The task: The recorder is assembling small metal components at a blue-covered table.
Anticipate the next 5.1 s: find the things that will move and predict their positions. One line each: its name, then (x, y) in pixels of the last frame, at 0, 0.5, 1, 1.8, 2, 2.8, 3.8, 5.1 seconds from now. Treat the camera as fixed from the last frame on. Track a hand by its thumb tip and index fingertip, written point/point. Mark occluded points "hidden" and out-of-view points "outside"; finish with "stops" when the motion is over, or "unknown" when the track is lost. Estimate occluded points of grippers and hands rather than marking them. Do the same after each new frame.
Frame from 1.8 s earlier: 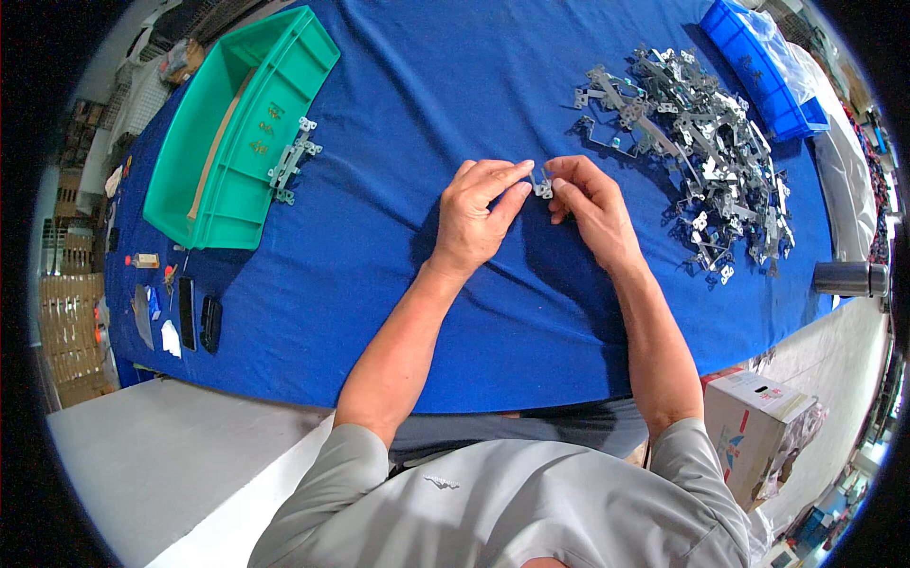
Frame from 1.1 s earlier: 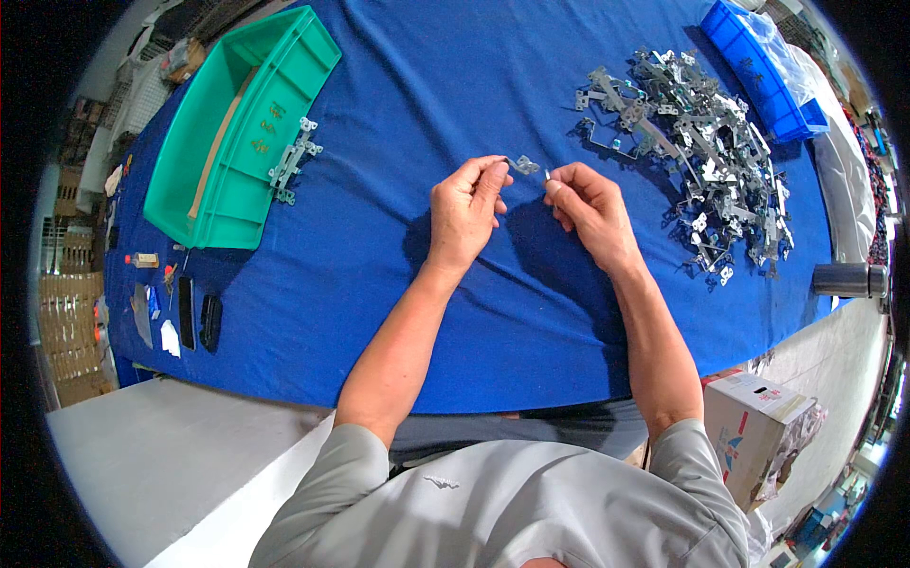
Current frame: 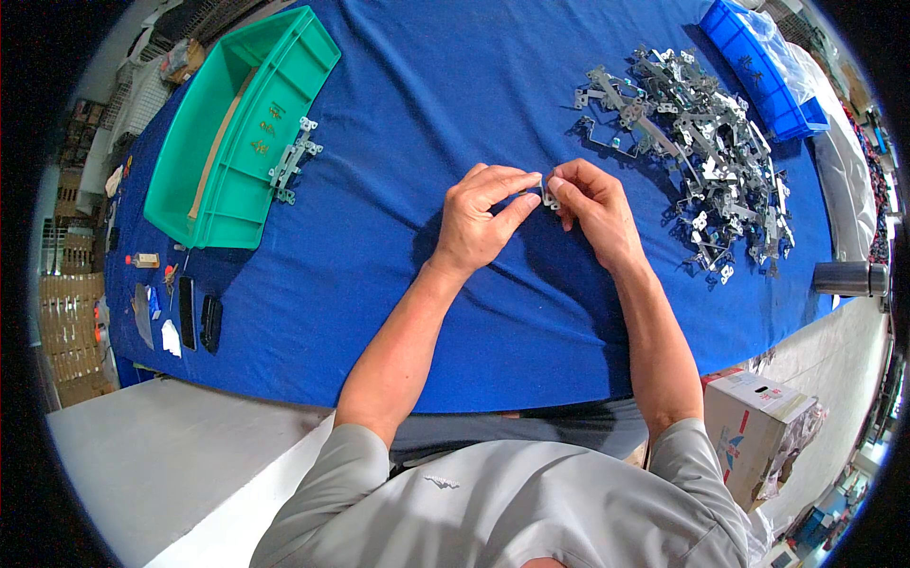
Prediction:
bent silver metal bracket: (545, 193) (522, 168) (539, 185) (523, 169) (523, 171) (527, 171) (543, 188) (540, 188)
small metal pin: (542, 179) (541, 180) (541, 179) (542, 179) (543, 181) (567, 161) hidden hidden
left hand: (533, 196)/(534, 176) (506, 166)/(511, 160) (525, 187)/(526, 168) (507, 166)/(510, 162) (512, 171)/(512, 163) (519, 179)/(521, 168) (531, 194)/(534, 174) (529, 191)/(533, 172)
right hand: (553, 181)/(545, 183) (546, 185)/(541, 188) (551, 184)/(545, 183) (546, 186)/(540, 191) (547, 187)/(543, 192) (567, 169)/(561, 175) (554, 180)/(546, 184) (553, 182)/(543, 183)

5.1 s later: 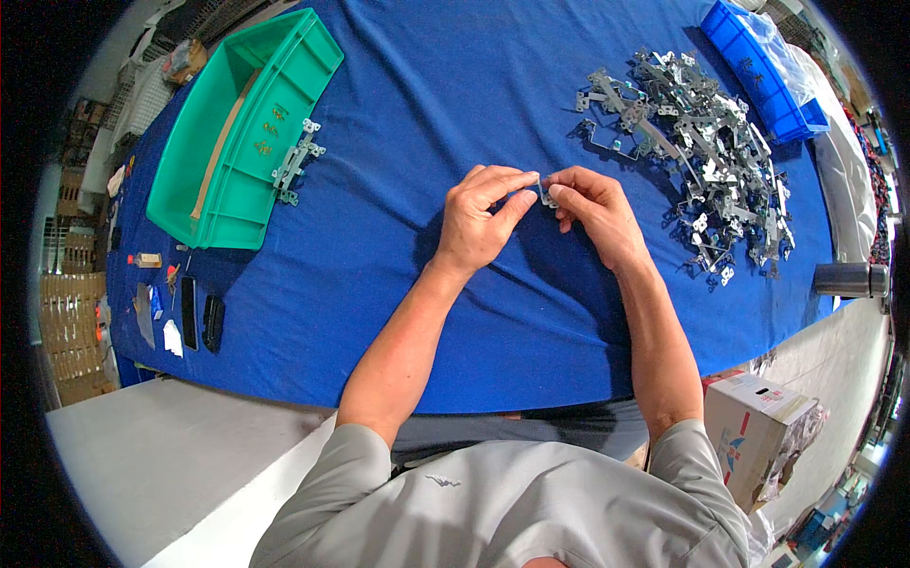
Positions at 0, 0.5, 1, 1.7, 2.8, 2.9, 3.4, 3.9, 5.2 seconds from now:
bent silver metal bracket: (542, 190) (524, 170) (528, 178) (529, 177) (522, 175) (524, 175) (528, 181) (521, 173) (537, 187)
left hand: (530, 194)/(534, 175) (508, 169)/(513, 166) (516, 177)/(514, 167) (521, 184)/(517, 166) (514, 176)/(509, 165) (516, 177)/(510, 165) (522, 187)/(517, 168) (511, 175)/(507, 166) (529, 193)/(526, 174)

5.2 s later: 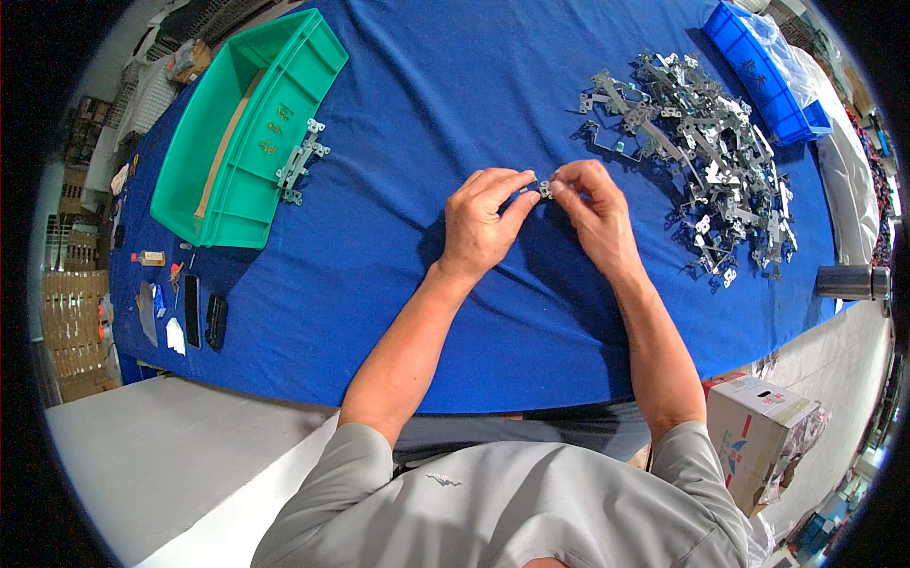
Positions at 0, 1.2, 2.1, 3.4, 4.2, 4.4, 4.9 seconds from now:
left hand: (532, 194)/(529, 175) (534, 195)/(531, 176) (527, 187)/(521, 170) (527, 189)/(521, 172) (516, 178)/(511, 168) (520, 179)/(513, 170) (529, 191)/(524, 174)
right hand: (551, 187)/(556, 177) (551, 187)/(556, 177) (550, 192)/(550, 191) (548, 192)/(550, 183) (548, 192)/(543, 196) (547, 192)/(543, 195) (550, 192)/(549, 184)

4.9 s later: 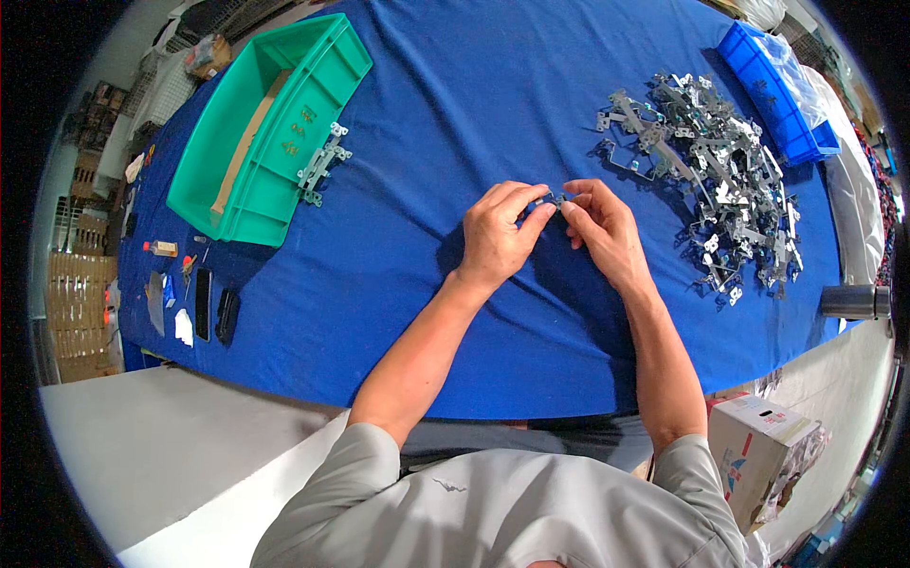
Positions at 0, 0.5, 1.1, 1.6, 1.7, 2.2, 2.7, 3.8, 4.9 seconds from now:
bent silver metal bracket: (550, 199) (543, 189) (552, 195) (555, 196) (556, 195) (547, 191) (550, 194) (562, 212) (340, 156)
small metal pin: (562, 197) (566, 193) hidden hidden hidden (560, 197) (560, 201) (596, 177) (567, 174)
left hand: (546, 204)/(542, 188) (530, 189)/(527, 181) (543, 200)/(538, 184) (545, 204)/(541, 189) (544, 205)/(541, 187) (532, 192)/(527, 184) (540, 197)/(533, 184) (557, 214)/(554, 197) (343, 170)/(332, 152)
right hand: (566, 206)/(565, 199) (570, 200)/(565, 205) (565, 209)/(568, 211) (563, 209)/(561, 206) (564, 206)/(565, 203) (564, 204)/(559, 210) (562, 208)/(563, 213) (592, 184)/(586, 192) (565, 182)/(567, 183)

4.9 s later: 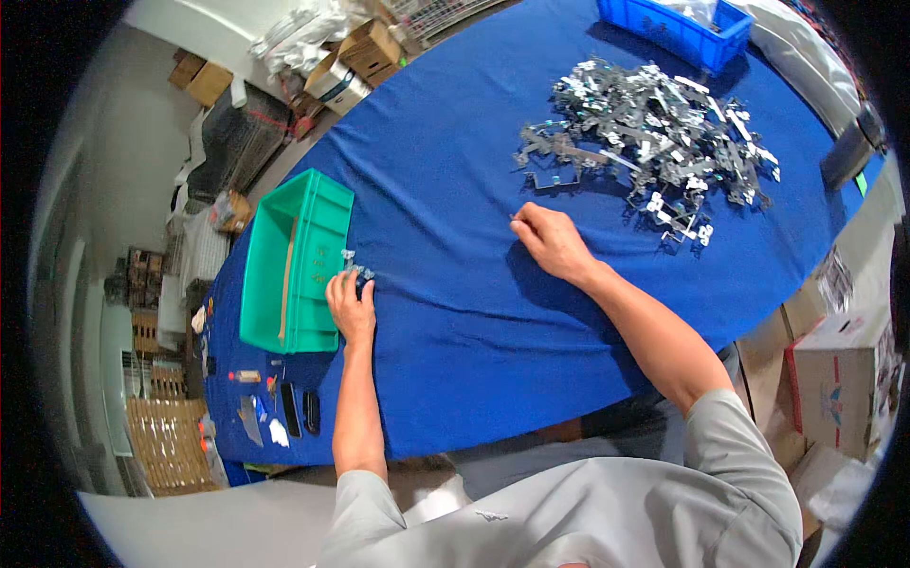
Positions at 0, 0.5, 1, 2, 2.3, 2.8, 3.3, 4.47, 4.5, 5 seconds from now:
bent silver metal bracket: hidden hidden hidden hidden hidden (551, 148) (551, 148) (557, 112) (551, 110) (467, 237)
left hand: (364, 284)/(351, 274) (357, 276)/(348, 258) (409, 232)/(402, 217) (294, 413)/(280, 408) (292, 406)/(276, 399) (284, 403)/(274, 400) (557, 158)/(566, 132) (570, 115)/(562, 96) (563, 113)/(556, 94) (456, 228)/(454, 211)
right hand: (512, 225)/(517, 224) (508, 227)/(512, 226) (511, 227)/(517, 227) (512, 228)/(518, 224) (515, 223)/(521, 221) (507, 231)/(514, 229) (494, 263)/(498, 253) (498, 258)/(503, 253) (498, 258)/(504, 253) (517, 234)/(524, 233)

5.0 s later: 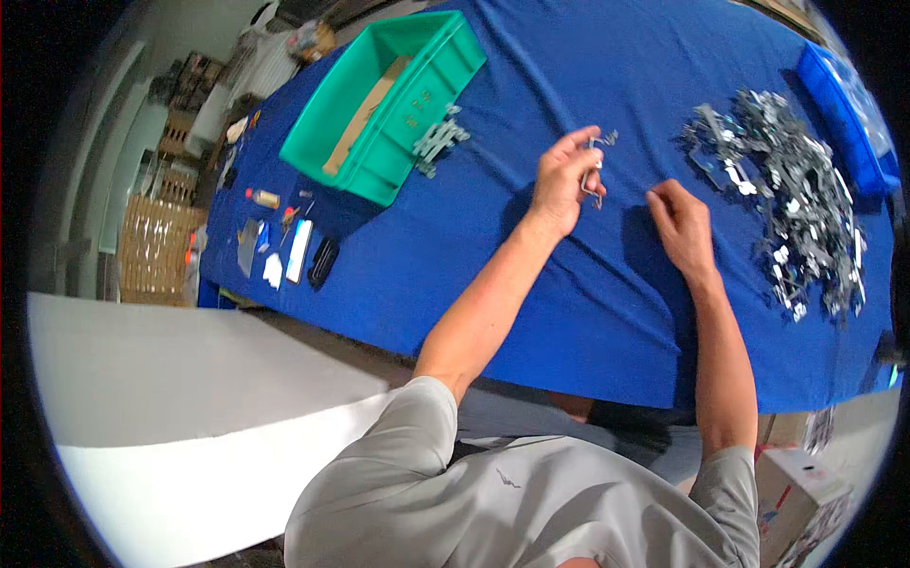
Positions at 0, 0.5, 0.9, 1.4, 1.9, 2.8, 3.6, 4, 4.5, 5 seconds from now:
small metal pin: (650, 190) (668, 186) (675, 167) (660, 181) (633, 188) (633, 187) (644, 184) (664, 170) (651, 186) (648, 190)
bent silver metal bracket: (593, 165) (619, 164) (619, 155) (624, 166) (597, 198) (603, 185) (623, 198) (635, 205) (632, 179) (632, 181)
left hand: (601, 151)/(604, 133) (617, 174)/(615, 155) (608, 160)/(612, 146) (612, 164)/(618, 151) (599, 176)/(606, 172) (606, 186)/(610, 168) (618, 201)/(628, 177) (624, 198)/(630, 182) (618, 179)/(621, 168) (615, 181)/(622, 167)
right hand: (653, 196)/(657, 198) (669, 189)/(672, 203) (671, 170)/(668, 181) (663, 184)/(660, 192) (638, 195)/(637, 200) (640, 193)/(638, 197) (649, 189)/(639, 187) (660, 179)/(654, 184) (651, 190)/(644, 195) (649, 194)/(645, 201)

